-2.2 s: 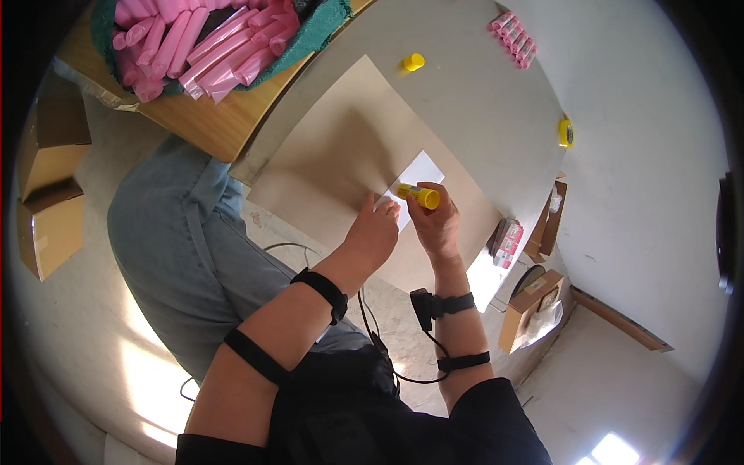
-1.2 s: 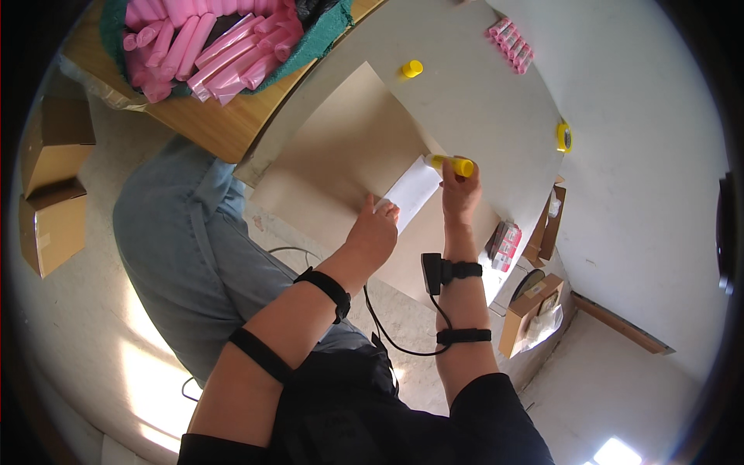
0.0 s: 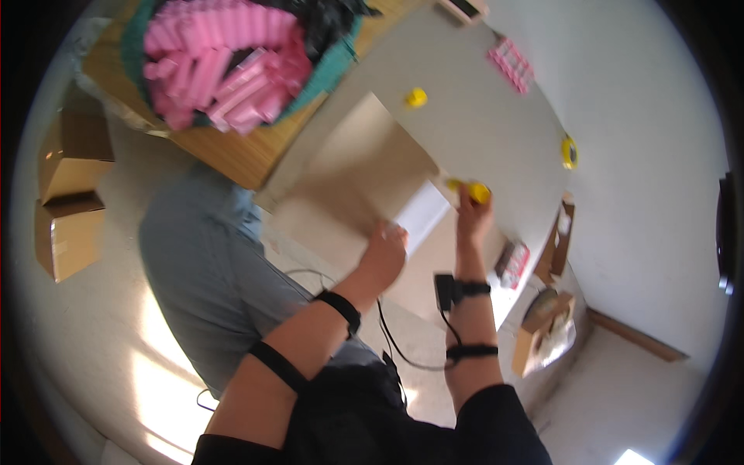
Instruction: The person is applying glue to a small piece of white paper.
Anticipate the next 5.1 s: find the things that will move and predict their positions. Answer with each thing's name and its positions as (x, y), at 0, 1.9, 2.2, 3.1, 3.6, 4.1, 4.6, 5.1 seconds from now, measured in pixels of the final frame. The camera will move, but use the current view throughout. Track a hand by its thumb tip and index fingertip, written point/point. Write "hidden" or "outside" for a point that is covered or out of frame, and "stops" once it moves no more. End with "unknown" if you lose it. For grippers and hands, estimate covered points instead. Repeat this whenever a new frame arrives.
right hand: (460, 186)/(466, 188) (470, 248)/(474, 242) (472, 242)/(470, 235) (475, 236)/(472, 224) (488, 246)/(477, 232) (485, 244)/(472, 232) stops

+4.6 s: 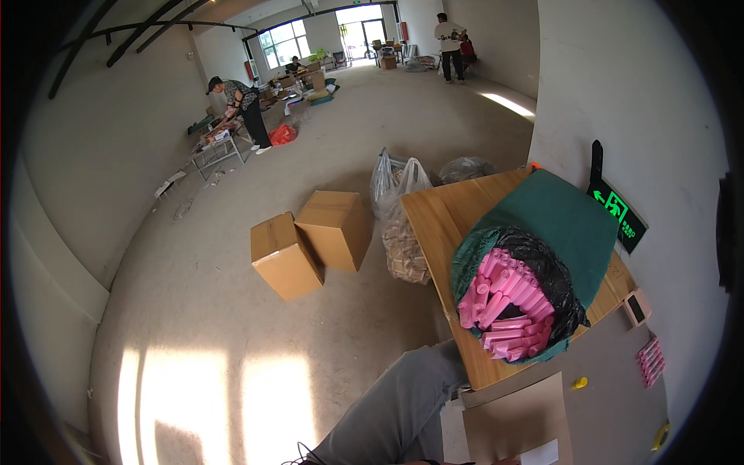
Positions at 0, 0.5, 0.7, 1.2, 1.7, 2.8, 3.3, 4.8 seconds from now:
yellow glue stick: hidden hidden hidden outside outside (560, 459) outside outside
right hand: outside outside outside outside outside (556, 454)/(563, 455) outside outside

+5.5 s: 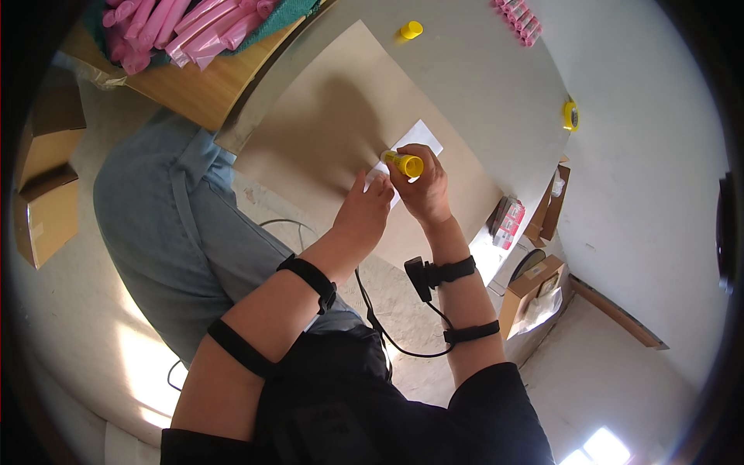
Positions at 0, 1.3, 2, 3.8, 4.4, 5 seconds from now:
yellow glue stick: (403, 163) (416, 176) (426, 173) (426, 152) (445, 170) (471, 175)
right hand: (392, 163)/(406, 152) (405, 175)/(416, 164) (414, 172)/(425, 162) (415, 154)/(427, 144) (434, 168)/(444, 160) (473, 164)/(471, 165)

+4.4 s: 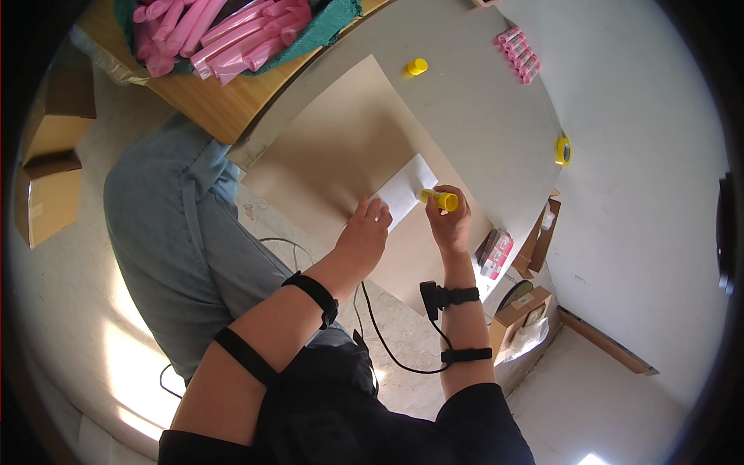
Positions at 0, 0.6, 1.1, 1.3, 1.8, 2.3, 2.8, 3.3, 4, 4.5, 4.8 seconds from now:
yellow glue stick: (439, 200) (464, 205) hidden hidden hidden (452, 200) (454, 234) (436, 234) (445, 242) (425, 222) (418, 213)
left hand: (378, 235)/(381, 220) (381, 223)/(384, 217) (389, 212)/(393, 207) (392, 217)/(392, 211) (408, 225)/(407, 217) (455, 235)/(445, 214) (456, 245)/(457, 236) (449, 251)/(444, 232) (401, 238)/(404, 220) (374, 226)/(382, 215) (375, 227)/(383, 214)
right hand: (429, 197)/(439, 190) (466, 195)/(465, 196) (470, 213)/(460, 227) (470, 221)/(461, 234) (467, 228)/(457, 219) (426, 196)/(419, 184) (413, 194)/(410, 184) (441, 250)/(425, 228) (453, 255)/(440, 243) (430, 236)/(429, 221) (424, 226)/(425, 211)

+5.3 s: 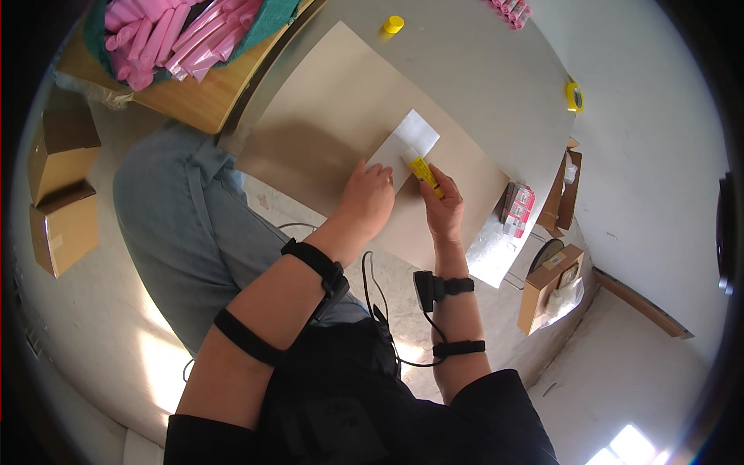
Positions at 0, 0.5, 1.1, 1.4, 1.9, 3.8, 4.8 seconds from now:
yellow glue stick: (424, 174) (423, 170) (429, 164) (435, 155) (456, 157) (429, 155) (476, 181)
right hand: (424, 183)/(431, 166) (427, 182)/(430, 167) (433, 176)/(432, 159) (435, 174)/(431, 159) (453, 167)/(463, 154) (434, 167)/(432, 148) (481, 189)/(487, 182)

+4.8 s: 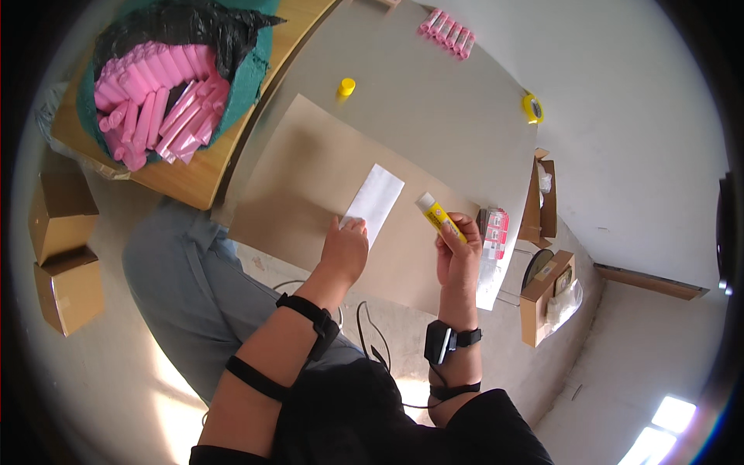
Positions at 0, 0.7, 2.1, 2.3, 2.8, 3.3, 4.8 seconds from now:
yellow glue stick: (439, 217) (392, 209) (394, 216) (397, 216) (388, 219) (411, 217) (389, 216)
left hand: (356, 243)/(362, 229) (373, 239)/(365, 233) (368, 244)/(366, 240) (370, 249)/(367, 246) (372, 247)/(366, 243) stops
right hand: (445, 224)/(451, 216) (387, 214)/(399, 199) (388, 220)/(398, 206) (394, 220)/(405, 206) (384, 224)/(393, 209) (405, 224)/(417, 209) (384, 220)/(392, 206)

